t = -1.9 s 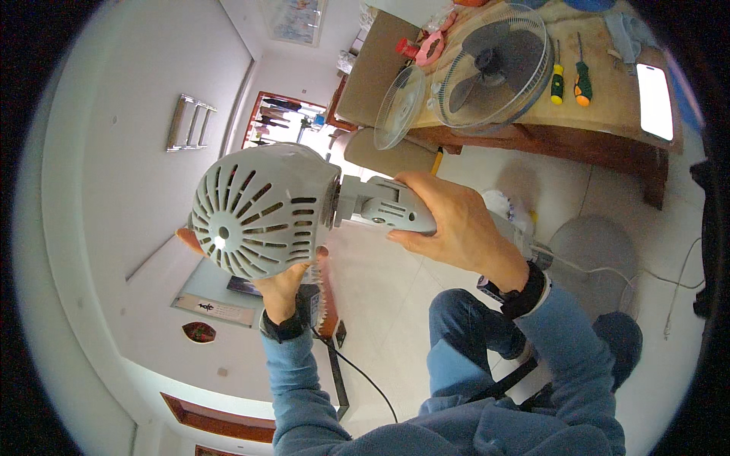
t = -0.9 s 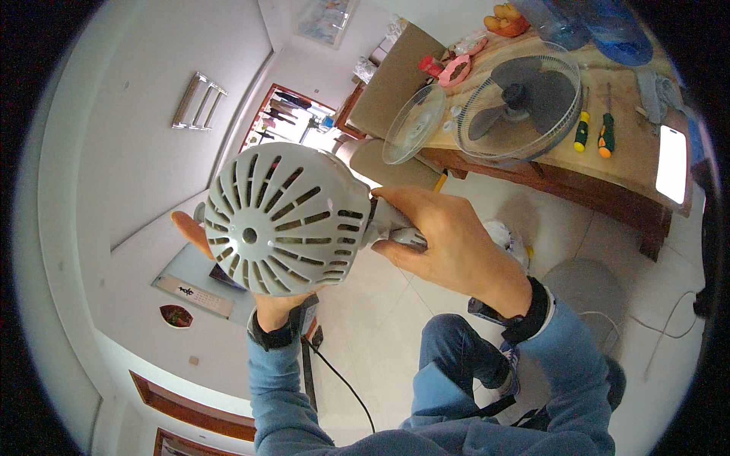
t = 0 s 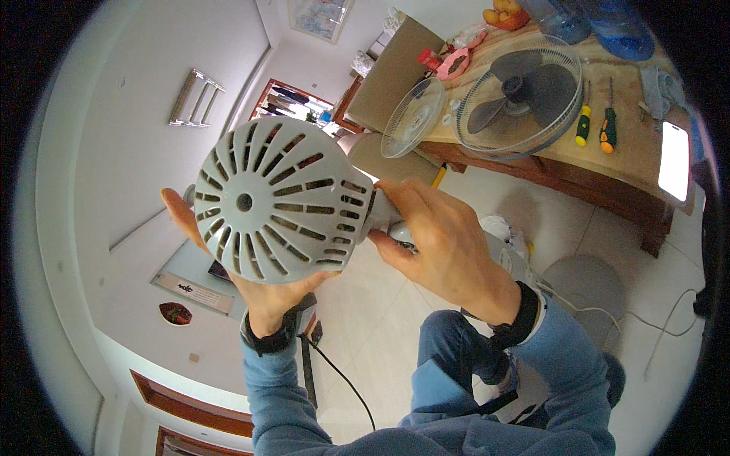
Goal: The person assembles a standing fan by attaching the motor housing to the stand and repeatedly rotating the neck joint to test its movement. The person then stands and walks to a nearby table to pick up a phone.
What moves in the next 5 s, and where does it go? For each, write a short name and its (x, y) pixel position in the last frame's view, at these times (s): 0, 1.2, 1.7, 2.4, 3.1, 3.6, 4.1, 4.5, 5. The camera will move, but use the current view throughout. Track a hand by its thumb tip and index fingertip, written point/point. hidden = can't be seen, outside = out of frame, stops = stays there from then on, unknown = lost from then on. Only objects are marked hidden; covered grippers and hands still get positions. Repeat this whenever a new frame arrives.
light grey standing fan body (motor housing and stand): (294, 203) (302, 192) (300, 206) (320, 181) (326, 171) (367, 157) (362, 171) (411, 109) (393, 49)
left hand: (330, 265)/(245, 205) (338, 260)/(192, 189) (316, 268)/(200, 208) (314, 253)/(265, 174) (300, 260)/(261, 164) (339, 246)/(258, 149) (443, 242)/(412, 190) (509, 277)/(487, 187) (555, 290)/(559, 236)
right hand: (385, 237)/(383, 189) (401, 240)/(405, 188) (402, 241)/(404, 189) (408, 235)/(414, 181) (410, 234)/(418, 179) (458, 250)/(472, 187) (350, 323)/(407, 85) (465, 243)/(473, 176) (442, 218)/(471, 176)

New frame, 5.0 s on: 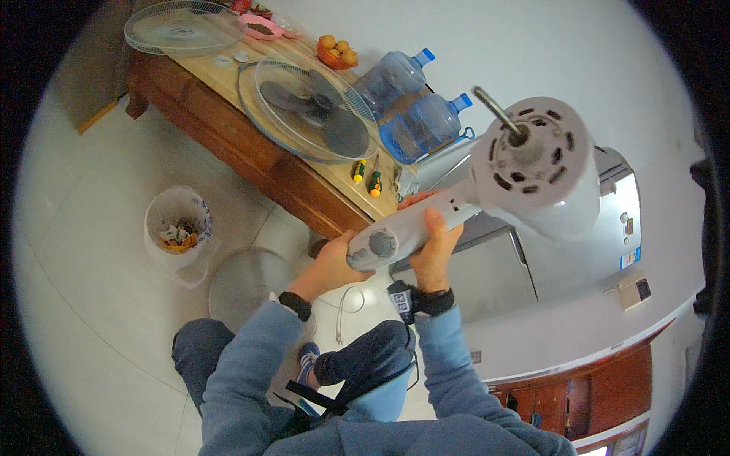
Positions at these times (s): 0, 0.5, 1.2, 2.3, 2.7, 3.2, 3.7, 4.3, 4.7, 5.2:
light grey standing fan body (motor housing and stand): (525, 177) (531, 175) (534, 222) (547, 222) (553, 228) (545, 222) (544, 217) (536, 223) (515, 216) (501, 199)
left hand: (372, 274)/(364, 237) (373, 261)/(349, 232) (368, 279)/(353, 246) (388, 282)/(384, 243) (386, 282)/(383, 243) (389, 281)/(383, 243) (391, 282)/(387, 244) (384, 276)/(378, 240) (382, 271)/(369, 233) (379, 270)/(366, 230)
right hand: (427, 209)/(432, 191) (467, 215)/(420, 183) (518, 288)/(507, 231) (555, 269)/(541, 229) (523, 282)/(537, 280) (524, 260)/(529, 266) (536, 263)/(540, 268) (529, 283)/(535, 282) (521, 260)/(544, 233) (511, 253)/(532, 214)

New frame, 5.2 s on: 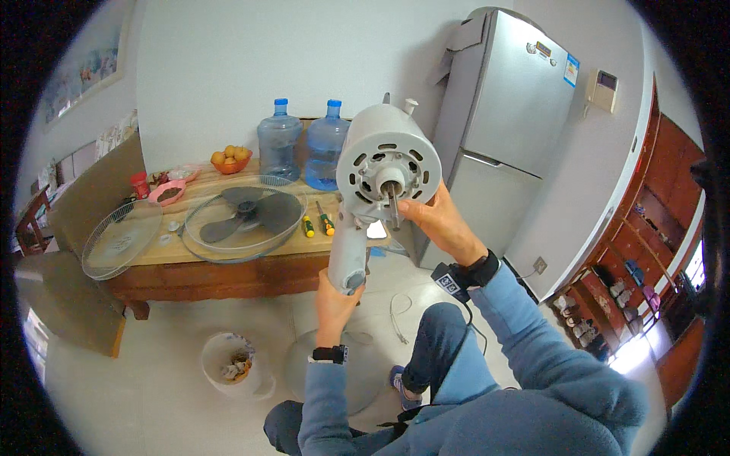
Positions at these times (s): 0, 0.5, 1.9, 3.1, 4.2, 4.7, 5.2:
light grey standing fan body (motor housing and stand): (386, 165) (367, 161) (365, 143) (346, 142) (312, 152) (303, 159) (303, 152)
left hand: (364, 287)/(333, 269) (362, 282)/(334, 267) (363, 287)/(335, 269) (359, 291)/(329, 268) (349, 210)/(314, 191) (348, 214)/(322, 196) (338, 205)/(302, 184)
right hand: (399, 208)/(415, 151) (380, 183)/(401, 137) (375, 152)/(367, 152) (366, 157)/(355, 147) (340, 262)/(318, 245) (333, 265)/(316, 255) (326, 269)/(319, 250)

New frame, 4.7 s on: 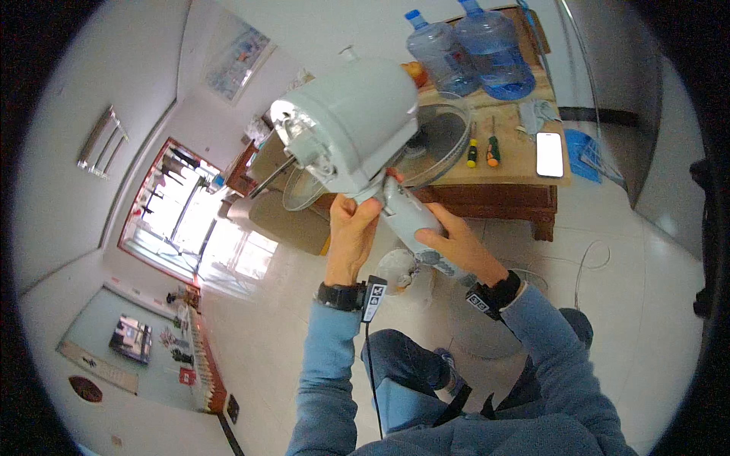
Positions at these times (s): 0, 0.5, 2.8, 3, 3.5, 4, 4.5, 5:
light grey standing fan body (motor housing and stand): (351, 131) (346, 126) (367, 119) (365, 120) (370, 113) (366, 113) (358, 117) (359, 120)
left hand: (377, 201)/(380, 166) (368, 190)/(351, 161) (392, 187)/(396, 150) (367, 183)/(386, 155) (390, 172)/(404, 140) (423, 168)/(390, 141) (423, 175)/(387, 142) (416, 183)/(383, 150)
right hand: (416, 234)/(418, 213) (406, 237)/(419, 209) (362, 130)/(381, 80) (366, 127)/(388, 79) (358, 121)/(374, 88) (343, 118)/(371, 82) unknown

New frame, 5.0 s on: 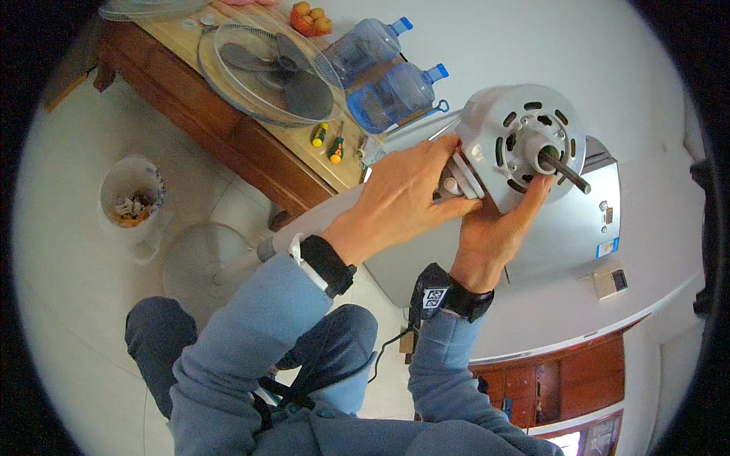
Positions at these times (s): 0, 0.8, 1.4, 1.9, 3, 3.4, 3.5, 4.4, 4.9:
light grey standing fan body (motor housing and stand): (516, 148) (528, 156) (515, 150) (523, 155) (470, 117) (502, 96) (503, 90) (499, 99) (503, 115)
left hand: (472, 202)/(457, 141) (486, 209)/(468, 139) (487, 204)/(456, 144) (492, 217)/(467, 158) (436, 166)/(413, 123) (513, 167)/(448, 46) (509, 164)/(447, 44) (502, 181)/(415, 72) (543, 184)/(510, 77)
right hand: (554, 180)/(537, 153) (568, 196)/(542, 159) (557, 202)/(534, 160) (560, 217)/(539, 171) (475, 164)/(482, 145) (473, 160)/(457, 111) stops

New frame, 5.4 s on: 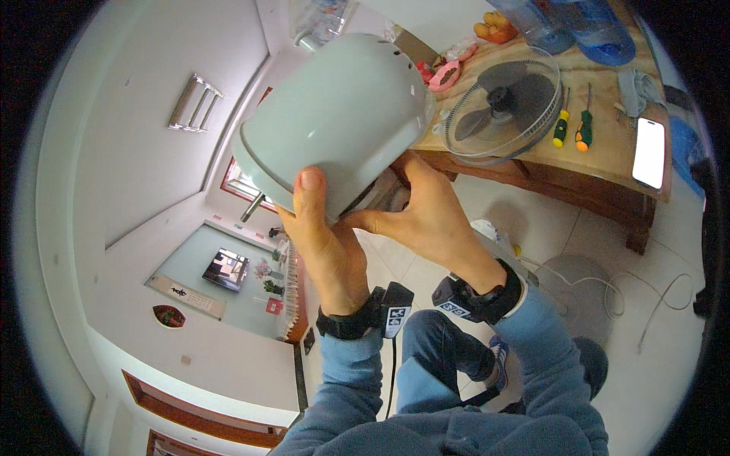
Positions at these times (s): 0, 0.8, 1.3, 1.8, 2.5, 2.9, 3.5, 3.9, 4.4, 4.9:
light grey standing fan body (motor housing and stand): (336, 131) (350, 121) (390, 104) (395, 80) (390, 82) (407, 64) (377, 86) (384, 82) (381, 88) (402, 161)
left hand: (296, 174)/(295, 152) (305, 167)/(283, 148) (350, 208)/(340, 159) (467, 216)/(450, 163) (459, 216)/(448, 158) (501, 213)/(460, 155) (493, 204)/(465, 154) (497, 203)/(465, 154) (499, 204)/(465, 160) (490, 198)/(463, 160)
right hand: (353, 218)/(373, 160) (375, 187)/(383, 170) (437, 223)/(444, 165) (439, 209)/(468, 153) (434, 163)/(453, 141) (352, 124)/(440, 4) (328, 123)/(366, 55) (334, 101)/(370, 52) (335, 112)/(363, 60) (311, 188)/(334, 39)

